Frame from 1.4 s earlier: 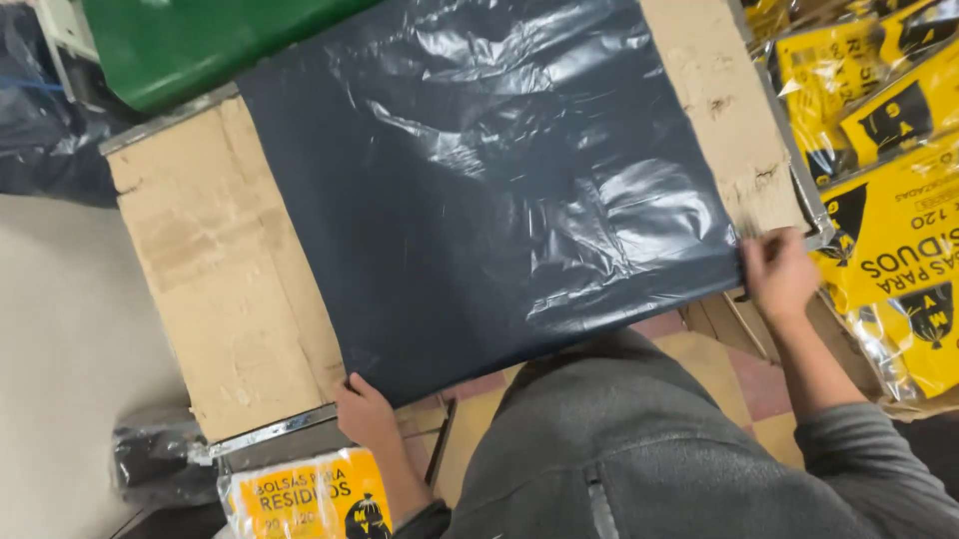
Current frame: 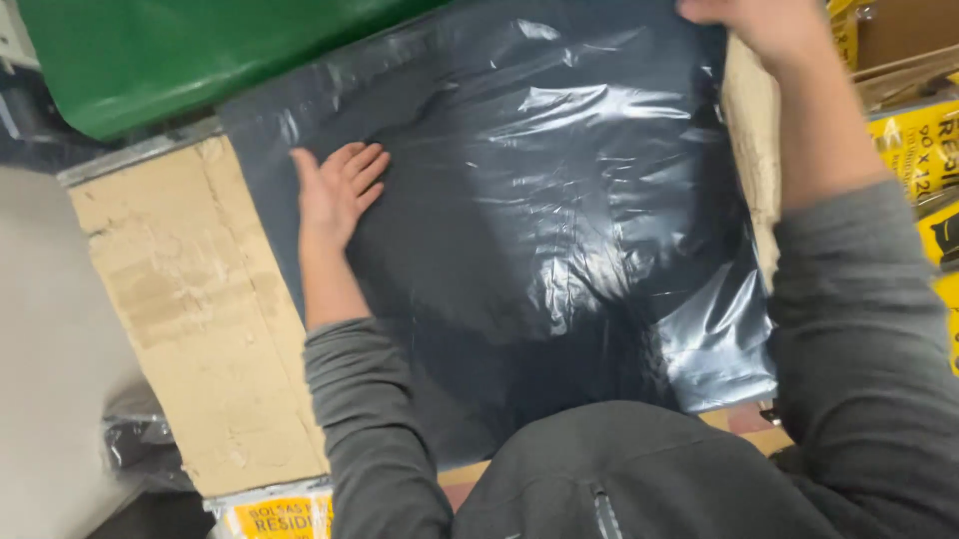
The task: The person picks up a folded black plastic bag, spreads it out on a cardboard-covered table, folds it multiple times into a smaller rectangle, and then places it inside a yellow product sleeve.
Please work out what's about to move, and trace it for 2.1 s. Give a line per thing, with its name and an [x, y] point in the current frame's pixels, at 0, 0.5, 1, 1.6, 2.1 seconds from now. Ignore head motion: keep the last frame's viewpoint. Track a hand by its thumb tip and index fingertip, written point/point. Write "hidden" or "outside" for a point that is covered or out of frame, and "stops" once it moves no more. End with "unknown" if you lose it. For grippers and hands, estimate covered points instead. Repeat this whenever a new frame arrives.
black plastic bag: [517, 225] [518, 286] [488, 285] [474, 352] [497, 361]
left hand: [299, 150]/[364, 145] [269, 264]/[263, 250] [207, 279]/[199, 274] [360, 462]/[347, 440] [425, 375]/[411, 364]

